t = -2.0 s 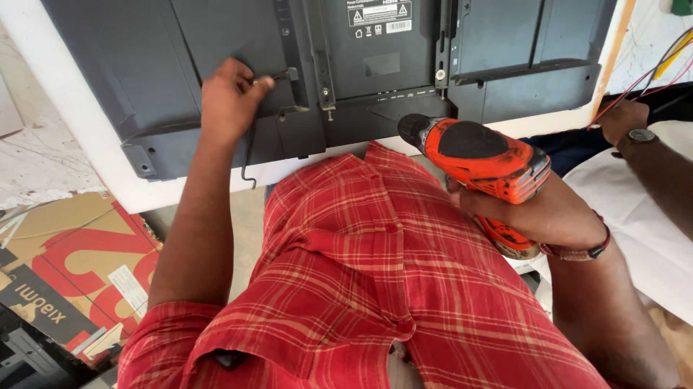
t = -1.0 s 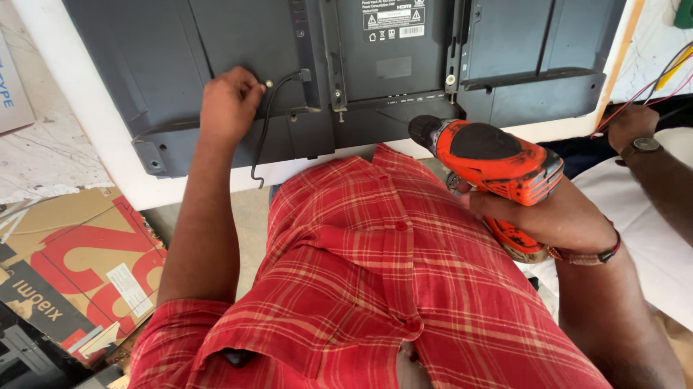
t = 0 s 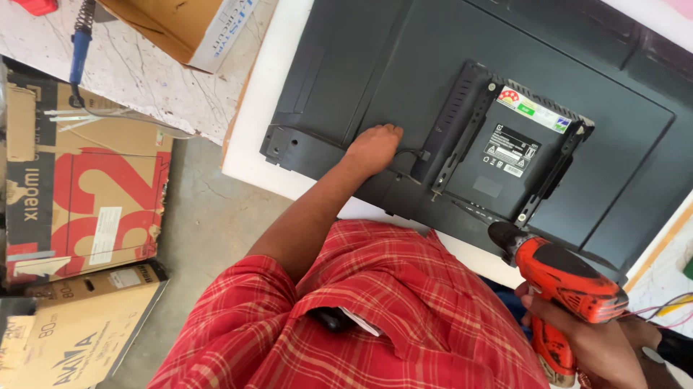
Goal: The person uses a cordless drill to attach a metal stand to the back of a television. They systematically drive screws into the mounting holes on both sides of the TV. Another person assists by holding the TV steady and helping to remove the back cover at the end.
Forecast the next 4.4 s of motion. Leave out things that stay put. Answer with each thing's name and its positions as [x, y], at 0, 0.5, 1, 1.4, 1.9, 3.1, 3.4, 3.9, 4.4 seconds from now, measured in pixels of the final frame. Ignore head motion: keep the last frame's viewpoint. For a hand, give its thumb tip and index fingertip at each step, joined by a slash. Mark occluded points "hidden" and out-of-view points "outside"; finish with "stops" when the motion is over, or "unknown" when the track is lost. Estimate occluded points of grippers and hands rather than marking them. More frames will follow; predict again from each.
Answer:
orange and black cordless drill: [565, 277] [536, 304] [525, 309] [532, 293] [536, 272] [389, 220] [328, 193] [294, 184] [487, 296]
small silver screws: hidden hidden hidden [348, 137] [198, 42] outside outside hidden hidden
left hand: [389, 143]/[395, 137] [372, 153]/[377, 153] [364, 145]/[364, 142] [350, 122]/[349, 125] [189, 14]/[197, 14] outside [268, 116]/[292, 129] [300, 136]/[324, 150] [334, 193]/[333, 183]
right hand: [529, 302]/[527, 282] [503, 329]/[501, 304] [493, 332]/[492, 314] [504, 314]/[503, 294] [498, 287]/[500, 271] [356, 245]/[377, 217] [314, 224]/[361, 170] [301, 219]/[333, 153] [453, 318]/[464, 286]

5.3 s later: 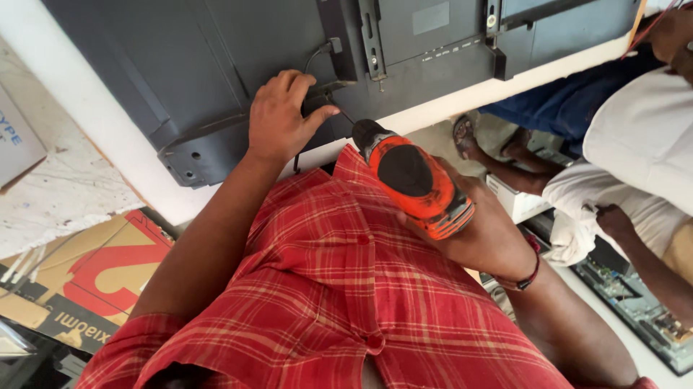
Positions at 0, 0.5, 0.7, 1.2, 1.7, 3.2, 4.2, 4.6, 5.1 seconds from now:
orange and black cordless drill: [414, 182] [389, 192] [378, 198] [383, 194] [381, 192] [414, 195] [395, 204] [352, 214] [280, 218]
left hand: [337, 112]/[312, 82] [327, 112]/[307, 91] [326, 112]/[309, 92] [325, 111]/[307, 91] [324, 112]/[310, 88] [326, 103]/[323, 90] [210, 165]/[199, 158] [238, 159]/[208, 158] [242, 139]/[202, 125]
right hand: [400, 222]/[403, 168] [392, 230]/[399, 152] [377, 229]/[387, 159] [382, 217]/[388, 162] [379, 217]/[382, 164] [413, 220]/[406, 172] [387, 249]/[377, 215] [353, 257]/[344, 225] [281, 261]/[275, 237]

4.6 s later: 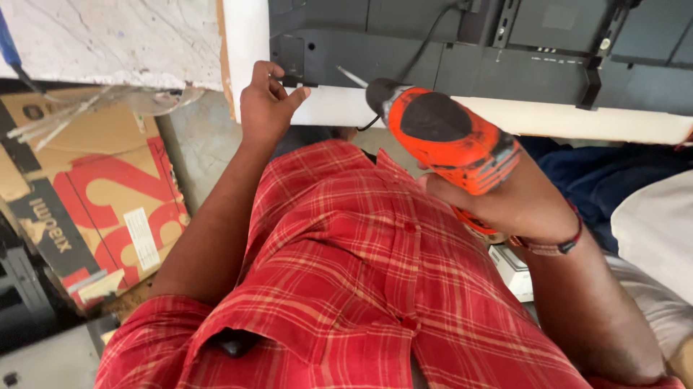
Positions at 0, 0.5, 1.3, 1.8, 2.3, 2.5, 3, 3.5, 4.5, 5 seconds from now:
orange and black cordless drill: [446, 135] [375, 102] [345, 96] [344, 93] [342, 91] [340, 87] [342, 88] [343, 92] [364, 110] [365, 112]
left hand: [306, 90]/[279, 74] [320, 69]/[290, 38] [316, 63]/[290, 38] [318, 62]/[291, 40] [315, 65]/[289, 42] [314, 65]/[289, 43] [313, 65]/[288, 43] [313, 66]/[288, 42] [310, 56]/[297, 54] [303, 71]/[300, 70]
right hand: [426, 186]/[427, 149] [351, 155]/[355, 127] [317, 139]/[330, 128] [315, 135]/[327, 126] [314, 134]/[330, 118] [314, 129]/[330, 111] [315, 133]/[331, 115] [316, 136]/[332, 120] [329, 159]/[338, 133] [327, 159]/[335, 133]

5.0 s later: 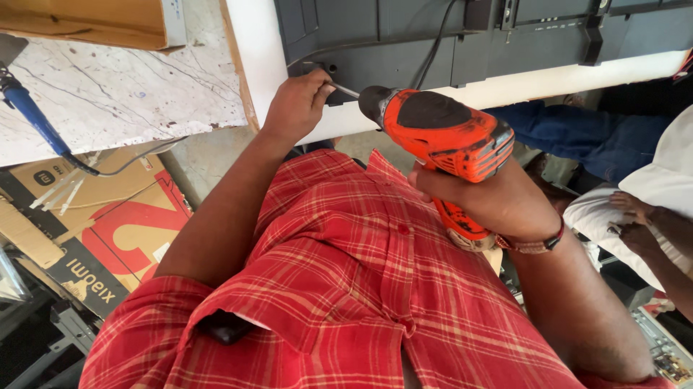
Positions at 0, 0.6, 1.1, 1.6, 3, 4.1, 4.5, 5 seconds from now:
orange and black cordless drill: [444, 130] [415, 124] [392, 107] [386, 100] [378, 95] [376, 98] [384, 97] [386, 98]
left hand: [332, 85]/[328, 84] [296, 106]/[294, 100] [315, 99]/[299, 85] [313, 94]/[298, 86] [309, 89]/[300, 87] [308, 89]/[297, 84] [310, 89]/[297, 78] [311, 83]/[306, 77]
right hand: [415, 178]/[416, 154] [402, 176]/[398, 157] [378, 160]/[378, 146] [372, 152]/[372, 138] [364, 145]/[368, 127] [368, 150]/[366, 120] [373, 150]/[373, 127] [374, 154]/[377, 136]

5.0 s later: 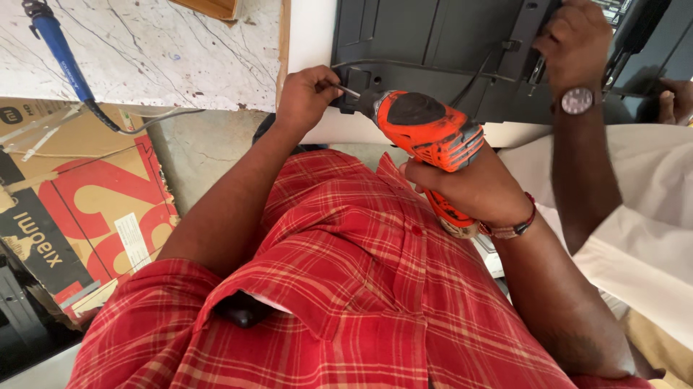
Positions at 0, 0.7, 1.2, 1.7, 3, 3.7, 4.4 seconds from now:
orange and black cordless drill: [428, 126] [490, 153] [448, 191] [425, 210] [421, 226] [479, 208] [508, 207]
left hand: [339, 91]/[336, 84] outside outside outside [239, 30]/outside [213, 34]/outside [324, 71]/outside
right hand: [406, 173]/[410, 157] [452, 187]/[451, 167] [425, 218]/[432, 185] [403, 235]/[418, 203] [398, 248]/[403, 241] [450, 215]/[455, 207] [478, 212]/[481, 205]

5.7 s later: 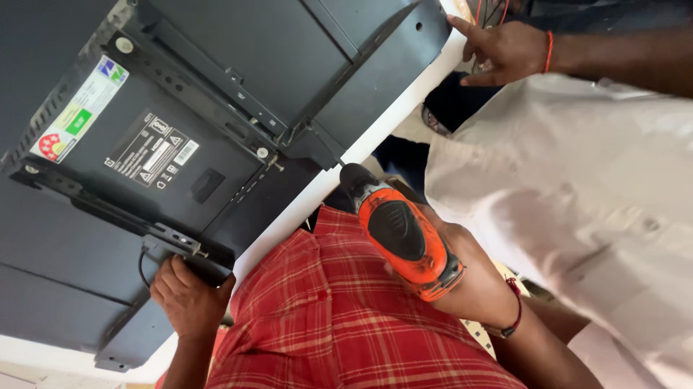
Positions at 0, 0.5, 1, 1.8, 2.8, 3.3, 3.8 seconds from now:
orange and black cordless drill: [403, 238] [392, 235] [380, 253] [392, 258] [399, 240] [413, 234] [427, 259]
left hand: [230, 271]/[177, 254] [232, 287]/[172, 271] [238, 293]/[177, 276] [243, 295]/[180, 280] [240, 290]/[180, 272] [237, 265]/[198, 248] [319, 162]/[308, 126]
right hand: [388, 268]/[388, 223] [393, 264]/[386, 207] [383, 289]/[389, 214] [392, 283]/[395, 212] [400, 268]/[401, 203] [413, 262]/[402, 207] [427, 284]/[413, 237]

